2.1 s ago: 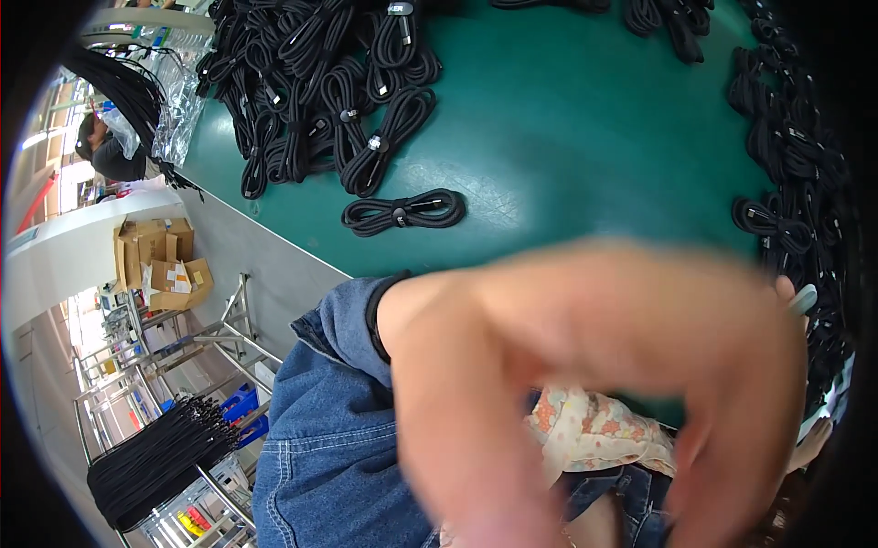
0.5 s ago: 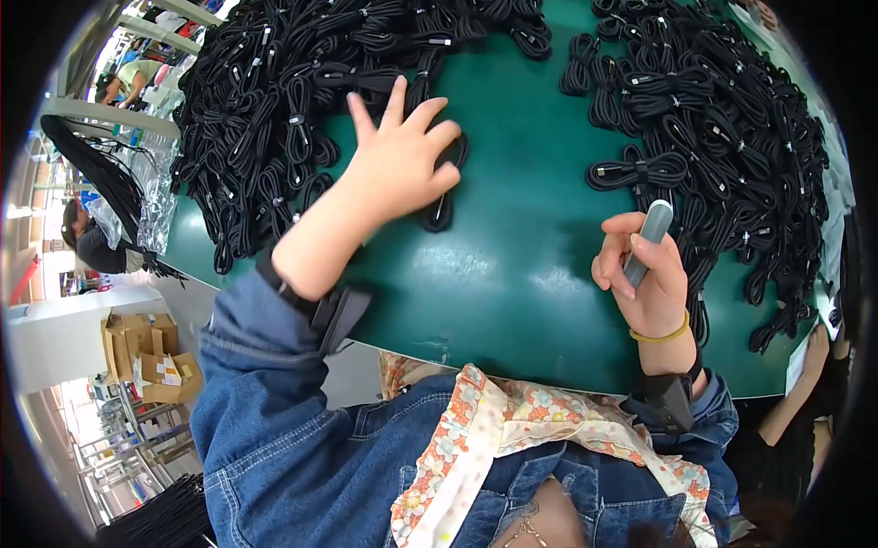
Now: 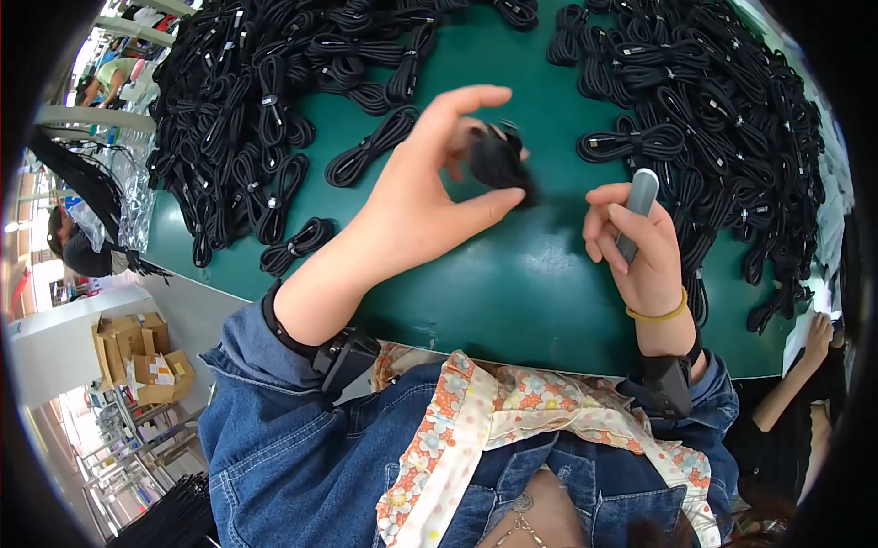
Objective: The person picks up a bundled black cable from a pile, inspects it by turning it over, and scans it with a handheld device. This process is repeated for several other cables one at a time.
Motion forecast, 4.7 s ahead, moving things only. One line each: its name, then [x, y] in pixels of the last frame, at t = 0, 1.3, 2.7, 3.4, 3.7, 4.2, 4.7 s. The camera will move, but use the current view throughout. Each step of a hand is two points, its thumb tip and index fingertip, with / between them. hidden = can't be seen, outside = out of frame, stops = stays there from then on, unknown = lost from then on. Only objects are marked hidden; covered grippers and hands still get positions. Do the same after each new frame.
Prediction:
grey handheld device: [637, 212] [649, 220] [622, 217] [653, 208] [647, 216] [668, 217] [662, 220]
bundled black cable: [499, 162] [539, 194] [540, 213] hidden hidden hidden hidden
bundled black cable: [372, 145] [372, 145] [372, 145] [457, 137] [533, 152] [558, 177] [557, 184]
left hand: [500, 196]/[500, 103] [525, 178]/[516, 152] [494, 122]/[489, 141] [457, 164]/[468, 113] [509, 196]/[521, 119] [517, 209]/[536, 137] [482, 128]/[517, 183]
right hand: [622, 207]/[589, 191] [608, 240]/[601, 192] [593, 236]/[575, 218] [652, 211]/[616, 171] [636, 223]/[616, 169] [651, 223]/[632, 171] [648, 228]/[617, 193]

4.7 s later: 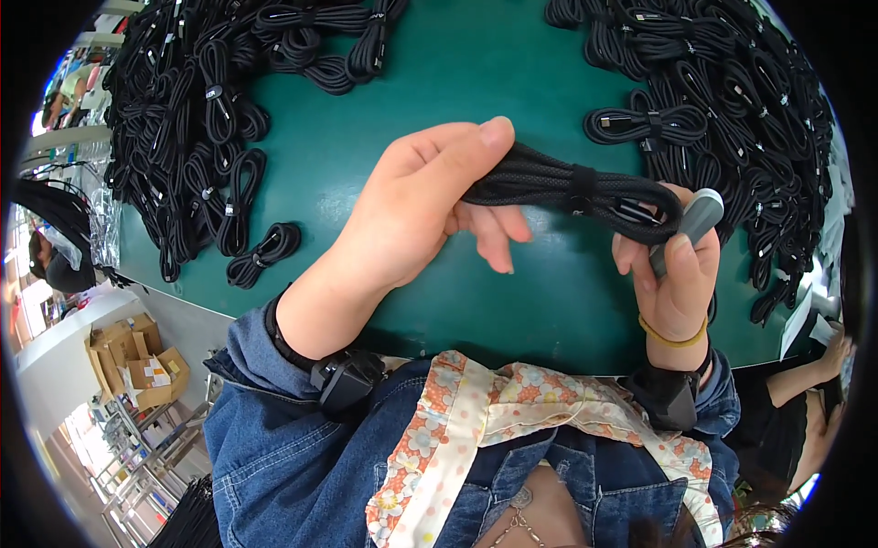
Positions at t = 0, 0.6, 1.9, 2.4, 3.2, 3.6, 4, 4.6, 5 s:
grey handheld device: [689, 229] [639, 222] [692, 221] [686, 213] [671, 208] [686, 219] [682, 215] [703, 193] [710, 214]
bundled black cable: [573, 189] [540, 226] hidden hidden hidden hidden hidden hidden hidden
bundled black cable: [376, 33] [376, 33] [571, 180] [569, 182] [557, 180] [564, 173] [564, 178] [603, 192] hidden
bundled black cable: [321, 71] [321, 71] [321, 71] [321, 71] [321, 71] [321, 71] [321, 71] [330, 78] [394, 95]
left hand: [471, 111]/[517, 179] [478, 120]/[456, 141] [501, 207]/[488, 102] [511, 188]/[515, 131] [519, 175]/[521, 155] [517, 162]/[525, 138] [510, 149]/[516, 175] [355, 106]/[327, 74] [416, 137]/[387, 123]
right hand: [674, 241]/[634, 187] [607, 240]/[593, 234] [651, 240]/[643, 156] [651, 228]/[632, 172] [677, 207]/[630, 188] [669, 215]/[634, 178] [664, 212]/[631, 189] [694, 187]/[659, 171] [706, 213]/[681, 162]

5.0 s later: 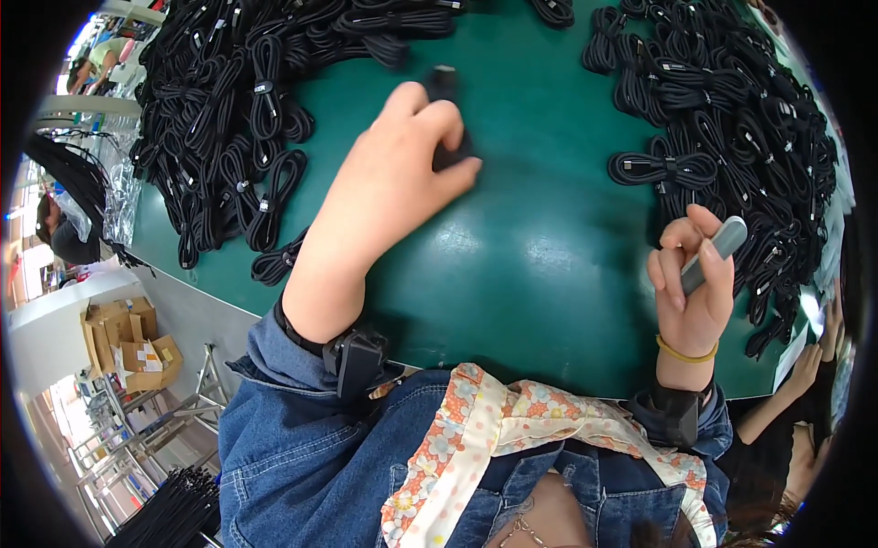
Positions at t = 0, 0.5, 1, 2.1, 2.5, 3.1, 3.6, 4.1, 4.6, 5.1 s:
grey handheld device: [713, 252] [683, 259] [695, 263] [700, 241] [677, 247] [727, 243] [700, 250] [675, 255] [685, 249] [671, 244]
bundled black cable: [447, 121] [590, 218] [594, 219] [615, 240] [601, 220] [753, 128] hidden hidden hidden hidden
bundled black cable: hidden hidden hidden hidden hidden hidden [374, 65] [578, 230] [584, 216] [582, 211]
left hand: [460, 162]/[437, 145] [528, 150]/[545, 191] [534, 152]/[561, 196] [573, 227]/[579, 199] [565, 218]/[559, 178] [408, 81]/[376, 31] [371, 62]/[350, 69] [517, 161]/[517, 189] [517, 145]/[538, 184] [516, 142]/[548, 179]
right hand: [709, 251]/[691, 205] [657, 278]/[638, 221] [662, 275]/[649, 223] [689, 238]/[669, 269] [672, 238]/[645, 227] [741, 230]/[717, 177] [704, 248]/[677, 214] [652, 280]/[635, 217] [664, 260]/[636, 217] [662, 239]/[631, 213]

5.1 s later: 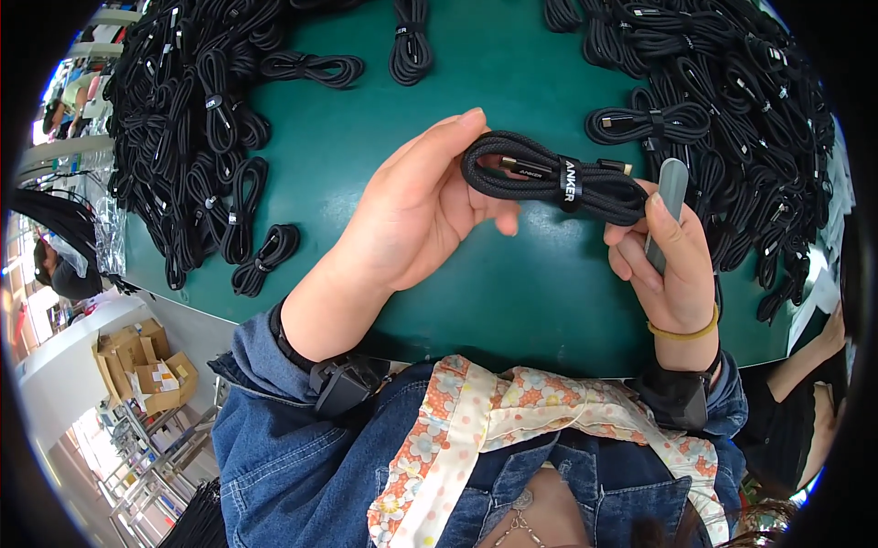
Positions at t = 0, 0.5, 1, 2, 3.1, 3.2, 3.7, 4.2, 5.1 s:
grey handheld device: [665, 208] [690, 221] [684, 218] [683, 221] [717, 228] [708, 220] [694, 223] [701, 223] [644, 214]
bundled black cable: [556, 179] [563, 177] [562, 234] hidden hidden hidden hidden hidden hidden
bundled black cable: [410, 34] [410, 34] [410, 34] [571, 200] hidden hidden hidden hidden hidden
bundled black cable: [311, 68] [311, 68] [311, 68] [311, 68] [411, 104] [481, 123] [578, 190] [574, 188] [536, 233]
left hand: [465, 112]/[508, 148] [516, 202]/[512, 158] [429, 104]/[413, 67] [500, 134]/[509, 156] [450, 158]/[429, 138] [486, 177]/[465, 169] [459, 133]/[495, 157] [458, 115]/[516, 142] [479, 165]/[458, 144]
right hand: [654, 203]/[616, 176] [634, 228]/[637, 174] [631, 254]/[627, 215] [688, 217]/[621, 182] [724, 232]/[693, 171] [700, 218]/[668, 165] [677, 222]/[639, 177] [659, 236]/[639, 184] [615, 224]/[592, 209]

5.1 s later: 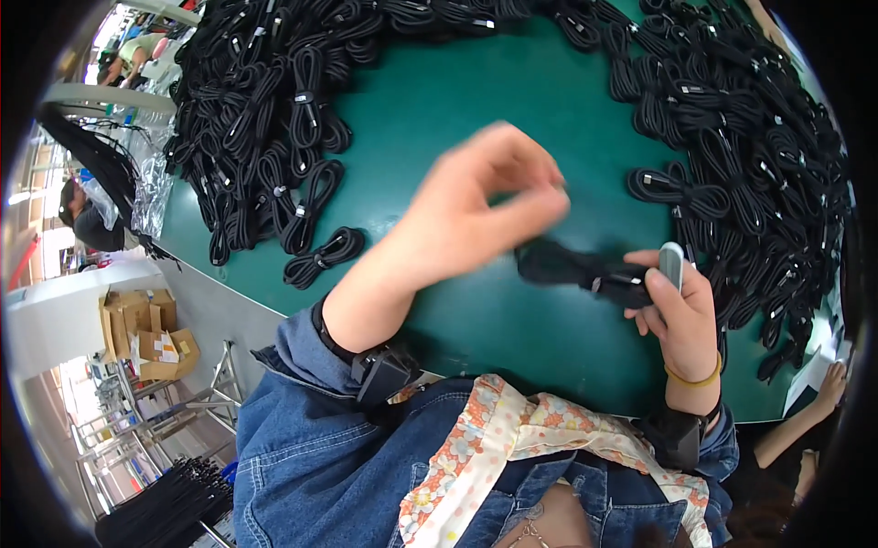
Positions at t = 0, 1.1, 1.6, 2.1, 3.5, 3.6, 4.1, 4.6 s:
grey handheld device: [669, 270] [695, 275] [693, 276] [704, 280] [736, 270] [727, 274] [715, 271] [689, 267]
bundled black cable: [305, 100] [580, 245] [598, 267] [605, 261] hidden hidden hidden hidden
bundled black cable: [333, 132] [333, 132] [333, 132] [333, 132] hidden hidden [584, 224] [598, 228]
left hand: [549, 211]/[536, 191] [548, 185]/[562, 214] [580, 230]/[582, 232] [585, 286]/[583, 209] [424, 146]/[370, 129] [438, 165]/[402, 137] [522, 234]/[544, 188] [566, 245]/[567, 182]
right hand: [645, 275]/[627, 261] [685, 280]/[664, 228] [677, 273]/[655, 233] [663, 284]/[668, 229] [764, 261]/[727, 204] [752, 267]/[712, 215] [716, 268]/[689, 234] [655, 279]/[663, 223]

